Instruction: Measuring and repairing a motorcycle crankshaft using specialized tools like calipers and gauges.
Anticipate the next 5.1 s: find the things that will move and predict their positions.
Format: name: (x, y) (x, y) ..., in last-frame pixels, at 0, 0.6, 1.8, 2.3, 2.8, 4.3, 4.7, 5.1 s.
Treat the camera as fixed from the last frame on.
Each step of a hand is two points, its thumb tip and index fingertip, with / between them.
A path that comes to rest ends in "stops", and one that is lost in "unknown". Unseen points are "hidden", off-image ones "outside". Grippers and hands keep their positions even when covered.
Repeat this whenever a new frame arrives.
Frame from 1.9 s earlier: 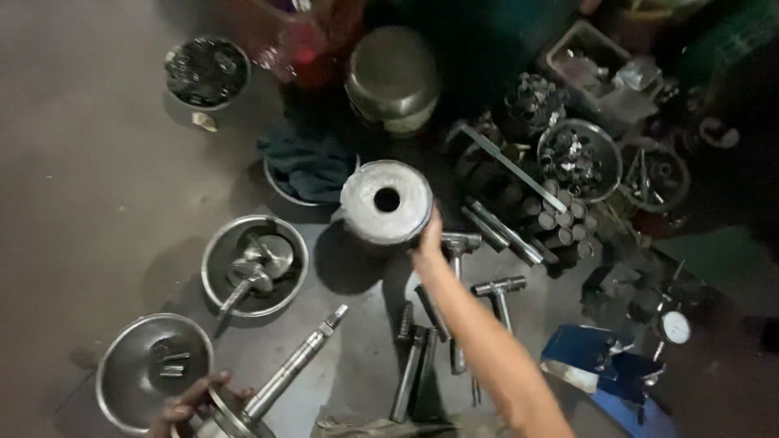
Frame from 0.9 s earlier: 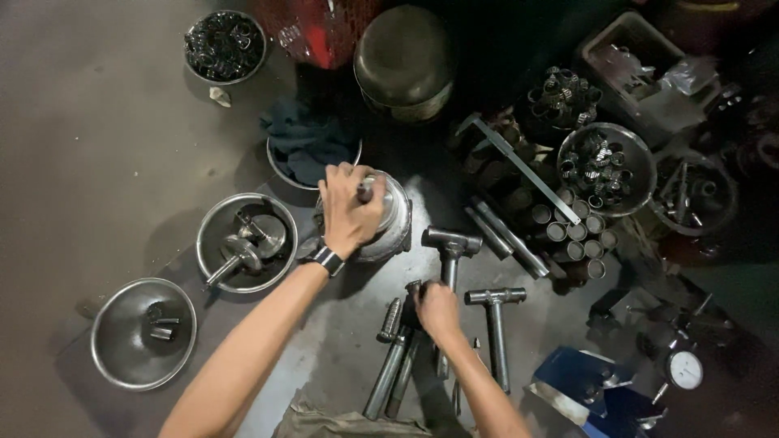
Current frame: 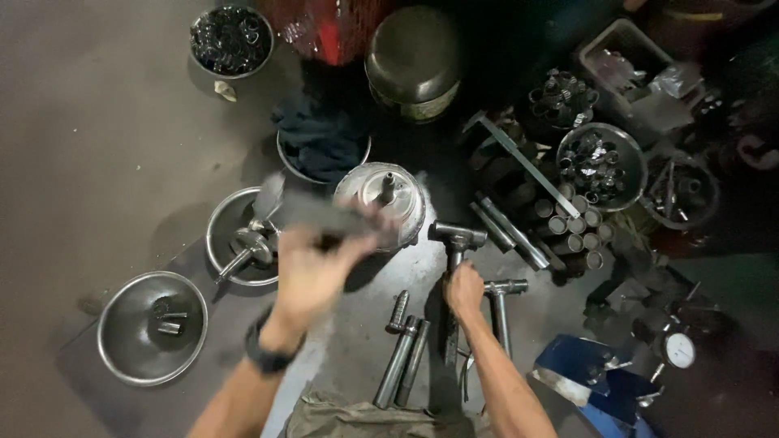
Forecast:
steel crankshaft with connecting rod: (387, 201) (387, 201) (387, 201) (387, 201) (387, 201) (380, 205) (289, 334) (314, 371)
short steel tube punch: (326, 217) (401, 165) (392, 199) (394, 207) (363, 135) (392, 334) stops
large steel hammer: (455, 262) (500, 297) (471, 165) (472, 199) (478, 259) (460, 287) stops
vernier caliper: (521, 161) (521, 161) (521, 161) (521, 161) (521, 161) (561, 144) (630, 230) (392, 379)
left hand: (372, 233)/(378, 215) (415, 184)/(410, 173) (417, 205)/(411, 190) (415, 210)/(407, 190) (400, 192)/(401, 171) (382, 188)/(368, 175) (209, 314)/(269, 274) (233, 344)/(294, 307)
right hand: (449, 272)/(463, 272) (510, 293)/(487, 312) (484, 177)/(481, 194) (468, 207)/(484, 228) (470, 264)/(479, 257) (553, 213)/(564, 204) (592, 233)/(600, 203) (427, 342)/(397, 289)

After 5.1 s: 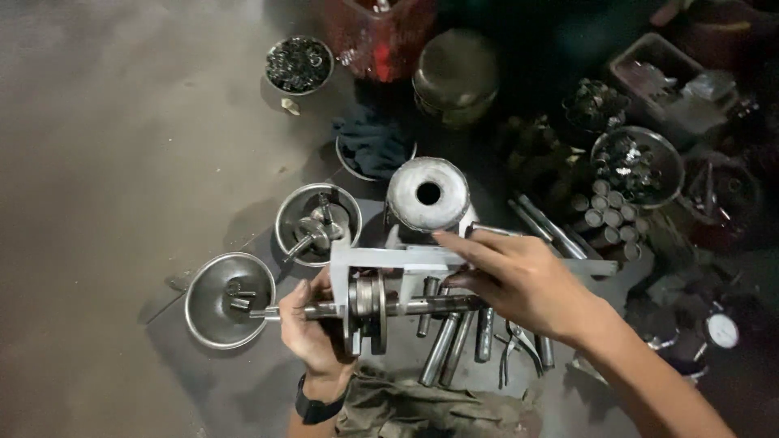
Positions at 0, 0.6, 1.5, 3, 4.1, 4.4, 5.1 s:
steel crankshaft with connecting rod: (365, 311) (376, 311) (385, 307) (351, 323) hidden hidden hidden
vernier caliper: (444, 259) (457, 257) (465, 258) (560, 182) stops
left hand: (299, 285)/(347, 260) (299, 281)/(342, 259) (313, 275)/(356, 255) (310, 313)/(339, 286) unknown
right hand: (465, 280)/(440, 227) (446, 280)/(454, 257) (446, 282)/(457, 260) (522, 203)/(520, 192) unknown

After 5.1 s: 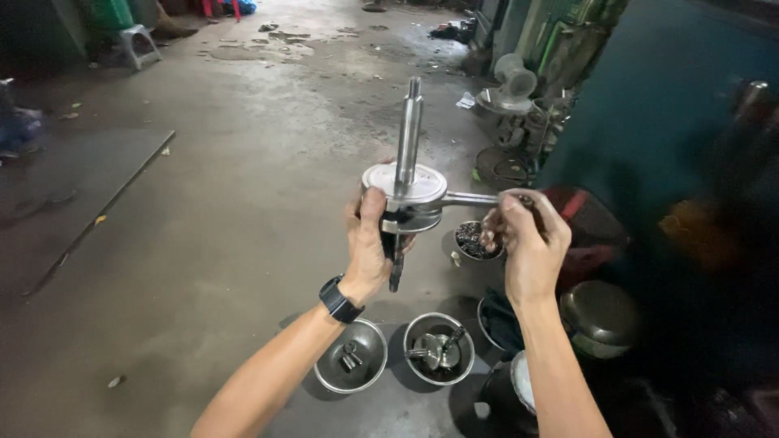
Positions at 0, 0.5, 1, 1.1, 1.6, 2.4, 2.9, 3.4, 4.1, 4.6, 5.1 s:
steel crankshaft with connecting rod: (404, 197) (548, 407) outside outside outside outside outside outside outside (672, 418) (543, 355)
left hand: (373, 193)/(393, 164) (521, 369)/(515, 361) outside outside outside outside outside outside outside (654, 423)/(689, 430) (469, 418)/(482, 411)
right hand: (510, 201)/(501, 201) (553, 343)/(578, 347) outside outside outside outside outside outside outside outside (546, 364)/(552, 348)

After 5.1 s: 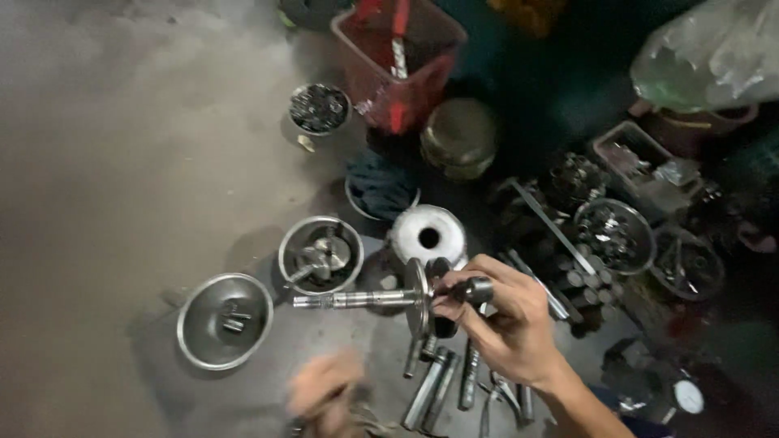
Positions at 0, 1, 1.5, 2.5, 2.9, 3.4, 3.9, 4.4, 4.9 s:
steel crankshaft with connecting rod: (431, 297) (399, 350) (396, 340) (403, 362) (409, 363) (409, 368) (433, 367) (396, 366) (404, 350)
left hand: (379, 356)/(391, 338) (327, 333)/(353, 330) (327, 331)/(351, 330) (335, 342)/(355, 344) (340, 341)/(361, 342) (347, 346)/(367, 350) (354, 341)/(375, 347) (355, 344)/(375, 346) (361, 325)/(376, 331)
right hand: (437, 305)/(440, 284) (455, 326)/(438, 316) (441, 370)/(427, 317) (454, 369)/(450, 360) (460, 423)/(451, 410) (463, 329)/(449, 325) (475, 388)/(464, 379) (505, 327)/(497, 325) (430, 323)/(445, 264)

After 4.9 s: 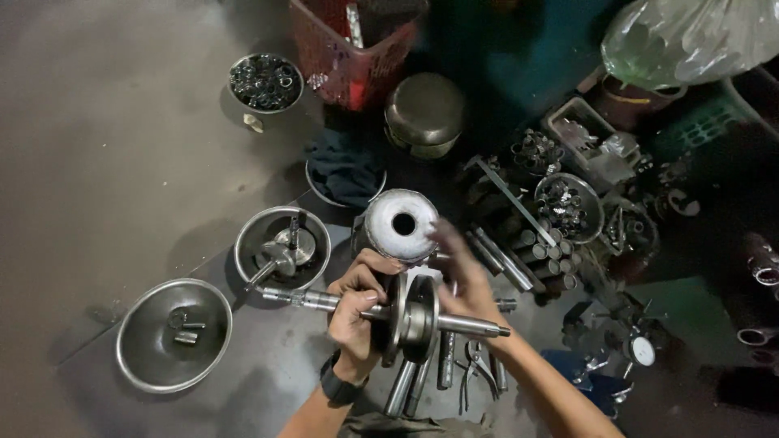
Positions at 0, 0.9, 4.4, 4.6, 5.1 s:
steel crankshaft with connecting rod: (411, 318) (406, 222) (401, 237) stops
olive work cloth: (420, 428) hidden hidden hidden outside
left hand: (368, 296)/(380, 302) (333, 357)/(333, 350) unknown
right hand: (424, 292)/(438, 233) (412, 212)/(420, 205) unknown

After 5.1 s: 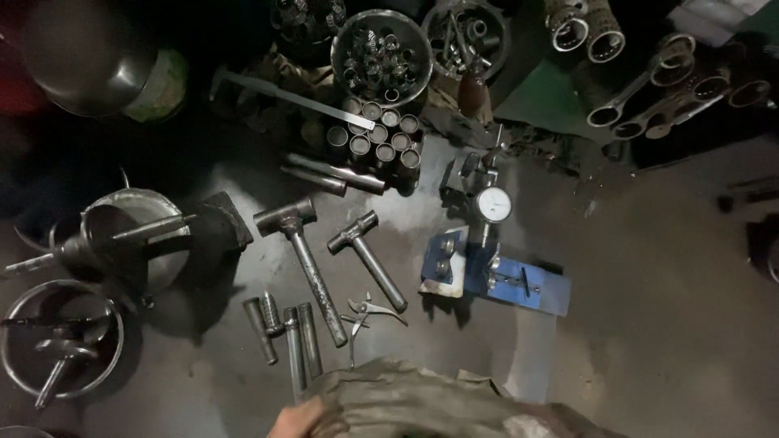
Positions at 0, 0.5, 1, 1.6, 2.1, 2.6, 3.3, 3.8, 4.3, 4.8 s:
steel crankshaft with connecting rod: (97, 253) (97, 253) (97, 253) (97, 253) (97, 253) (97, 253) (97, 253) (108, 261) (206, 273) (549, 325)
olive work cloth: (420, 405) (422, 419) (415, 415) (433, 430) (433, 430) (433, 430) (350, 424) outside stops
blue truing stand with rollers: (489, 275) (489, 275) (489, 275) (489, 275) (506, 275) (518, 307) (521, 325) stops
left hand: (323, 434)/(322, 421) (342, 418)/(342, 397) (394, 423)/(388, 413) (375, 285)/(390, 276) (463, 291)/(465, 226) (478, 312)/(485, 273) (391, 425)/(394, 410) (119, 320)/(51, 301) (223, 266)/(217, 253) (588, 342)/(598, 324)

